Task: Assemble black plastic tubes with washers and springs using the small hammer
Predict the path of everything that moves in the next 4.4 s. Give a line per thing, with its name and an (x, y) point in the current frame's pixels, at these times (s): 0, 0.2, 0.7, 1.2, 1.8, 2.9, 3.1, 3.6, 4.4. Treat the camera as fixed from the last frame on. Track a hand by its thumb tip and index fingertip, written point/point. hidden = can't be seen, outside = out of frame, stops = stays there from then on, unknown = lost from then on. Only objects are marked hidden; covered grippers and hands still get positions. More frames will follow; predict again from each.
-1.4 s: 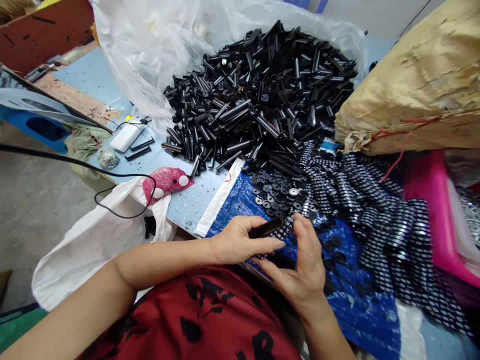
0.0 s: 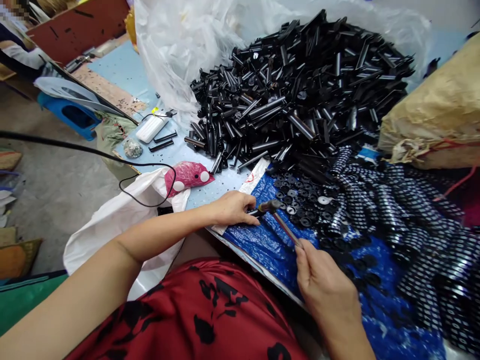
small hammer: (293, 236) (288, 252) (284, 261) (295, 260) (295, 260) (295, 260) (295, 260) hidden hidden
black plastic tube piece: (255, 212) (255, 209) (198, 215) hidden hidden hidden hidden hidden hidden
black plastic tube piece: hidden hidden hidden (220, 155) (239, 181) (291, 248) (288, 227) (305, 234) (293, 238)
black dotted curved piece: hidden hidden hidden hidden (355, 221) (322, 248) (328, 258) (321, 241) (300, 260)
left hand: (261, 226)/(251, 214) (258, 225)/(253, 211) (199, 228)/(203, 218) (220, 161)/(216, 162) (238, 181)/(237, 181) (309, 260)/(291, 261) (297, 237)/(288, 242) (330, 260)/(319, 252) (318, 257)/(303, 245)
right hand: (300, 253)/(303, 238) (294, 263)/(291, 245) (293, 271)/(296, 258) (352, 218)/(363, 217) (351, 221)/(363, 211) (353, 235)/(319, 226) (365, 240)/(322, 231) (331, 254)/(343, 222) (289, 273)/(328, 234)

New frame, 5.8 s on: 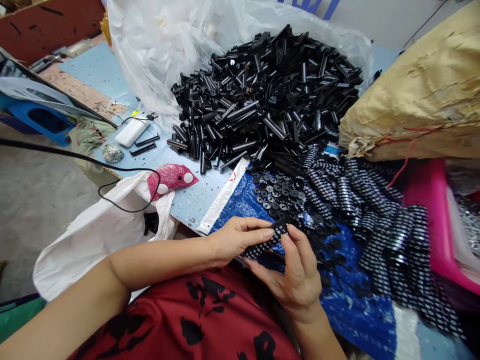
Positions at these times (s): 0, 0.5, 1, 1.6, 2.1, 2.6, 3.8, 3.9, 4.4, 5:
small hammer: hidden (262, 249) (267, 224) (260, 256) (266, 256) (266, 256) hidden hidden hidden hidden
black plastic tube piece: (263, 234) (243, 205) (237, 208) (183, 223) hidden hidden hidden hidden hidden hidden
black plastic tube piece: hidden hidden hidden hidden (202, 158) (203, 155) (269, 220) (276, 226) (267, 220) (259, 232)
black dotted curved piece: hidden hidden hidden hidden hidden (322, 205) (282, 239) (285, 233) (268, 247) (261, 234)
left hand: (277, 234)/(279, 232) (248, 214)/(250, 206) (239, 220)/(232, 210) (180, 232)/(183, 223) (205, 164)/(197, 164) (204, 164)/(200, 164) (291, 243)/(281, 231) (293, 245)/(283, 237) (272, 212)/(270, 236) (267, 222)/(266, 224)
right hand: (250, 256)/(286, 237) (265, 255)/(274, 239) (270, 240)/(269, 223) (264, 261)/(266, 251) (321, 217)/(329, 207) (320, 222)/(331, 209) (307, 221)/(279, 215) (305, 225)/(279, 211) (250, 261)/(293, 228) (250, 266)/(291, 224)

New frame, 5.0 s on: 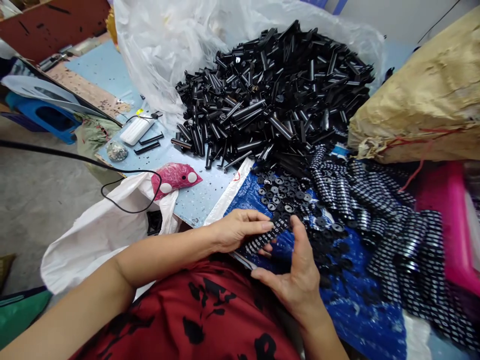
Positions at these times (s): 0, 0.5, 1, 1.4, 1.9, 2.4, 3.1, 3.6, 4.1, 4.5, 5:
small hammer: hidden (274, 227) (239, 245) (272, 231) (273, 239) stops
black plastic tube piece: (264, 234) (240, 209) (242, 209) (219, 214) hidden hidden hidden hidden hidden hidden hidden
black plastic tube piece: hidden hidden hidden hidden (218, 165) (211, 175) (247, 194) (274, 217) (270, 226) (260, 235) (261, 238)
black dotted curved piece: hidden hidden hidden hidden hidden (338, 184) (294, 237) (290, 244) (276, 235) (263, 240) (264, 242)
left hand: (273, 224)/(271, 226) (244, 221)/(237, 211) (241, 221)/(236, 209) (212, 220)/(212, 217) (219, 173)/(215, 169) (216, 184)/(207, 186) (253, 195)/(249, 203) (293, 236)/(286, 231) (287, 222)/(283, 228) (274, 222)/(270, 230) (274, 230)/(269, 232)
right hand: (254, 268)/(298, 227) (282, 243)/(283, 231) (254, 254)/(253, 240) (286, 245)/(290, 232) (305, 220)/(309, 210) (327, 195)/(344, 181) (312, 215)/(284, 212) (262, 254)/(312, 211) (263, 246)/(297, 222) (250, 252)/(280, 221) (244, 264)/(276, 222)

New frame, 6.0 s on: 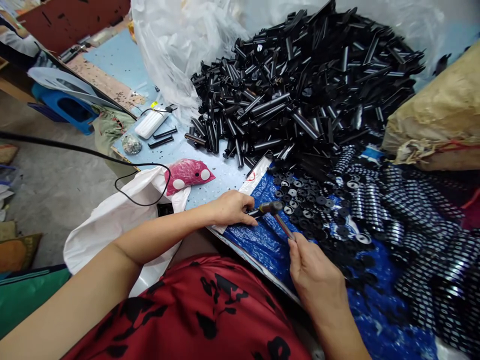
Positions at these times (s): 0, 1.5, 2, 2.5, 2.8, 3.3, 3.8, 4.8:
small hammer: (289, 233) hidden (294, 247) (304, 254) stops
black plastic tube piece: hidden hidden (166, 130) (213, 141) (263, 182) (281, 203) (301, 227) (288, 229)
black dotted curved piece: hidden hidden hidden (384, 210) (383, 231) (328, 248) (320, 233) (289, 235)
left hand: (258, 226)/(251, 215) (208, 128)/(207, 131) (167, 141)/(165, 140) (217, 145)/(209, 150) (265, 186)/(254, 187) (296, 206)/(287, 213) (328, 250)/(315, 243) (298, 230)/(289, 227)

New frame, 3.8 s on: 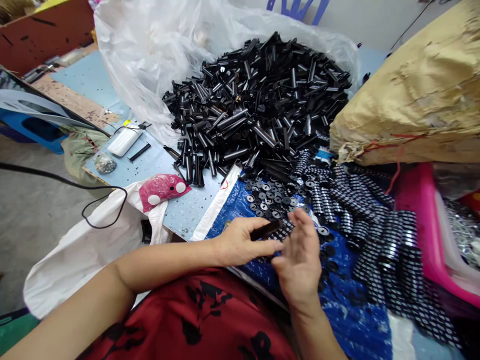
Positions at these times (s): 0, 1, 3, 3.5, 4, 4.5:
black plastic tube piece: (265, 230) (255, 233) hidden hidden hidden hidden
black plastic tube piece: hidden hidden hidden (240, 210) (264, 223) (285, 241)
black dotted curved piece: (282, 234) (256, 239) hidden hidden hidden hidden
black dotted curved piece: hidden hidden hidden (371, 269) (306, 268) (296, 246)
left hand: (286, 249)/(279, 244) (260, 233)/(257, 232) unknown
right hand: (276, 250)/(294, 216) (244, 268)/(280, 232) (368, 268)/(396, 266) (353, 266)/(379, 259) (333, 249)/(299, 240) (318, 247)/(296, 223)

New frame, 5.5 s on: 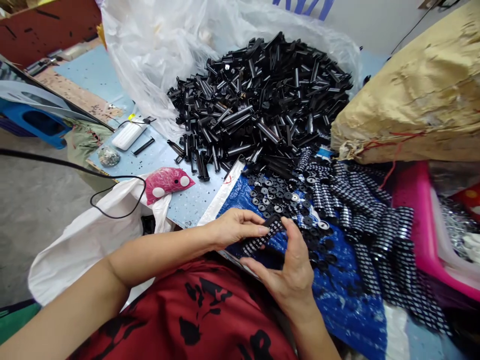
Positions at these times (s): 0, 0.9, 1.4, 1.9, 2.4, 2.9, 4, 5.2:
small hammer: hidden (235, 239) (254, 245) (268, 247) (268, 247) (268, 247) (268, 247) (251, 224)
black plastic tube piece: (261, 229) (228, 209) hidden hidden hidden hidden hidden hidden
black plastic tube piece: hidden hidden hidden (204, 152) (209, 174) (249, 207) (267, 222) (226, 207)
black dotted curved piece: hidden hidden hidden hidden (403, 282) (298, 256) (267, 246) hidden
left hand: (269, 230)/(267, 227) (231, 222)/(226, 210) (176, 202)/(178, 198) (193, 162)/(192, 161) (213, 177)/(212, 171) (259, 210)/(256, 213) (271, 216)/(270, 237) (231, 221)/(226, 212)
right hand: (247, 256)/(288, 226) (246, 252)/(243, 236) (262, 254)/(266, 243) (393, 297)/(400, 289) (383, 272)/(412, 266) (317, 239)/(288, 233) (251, 259)/(294, 231) (261, 237)/(261, 226)

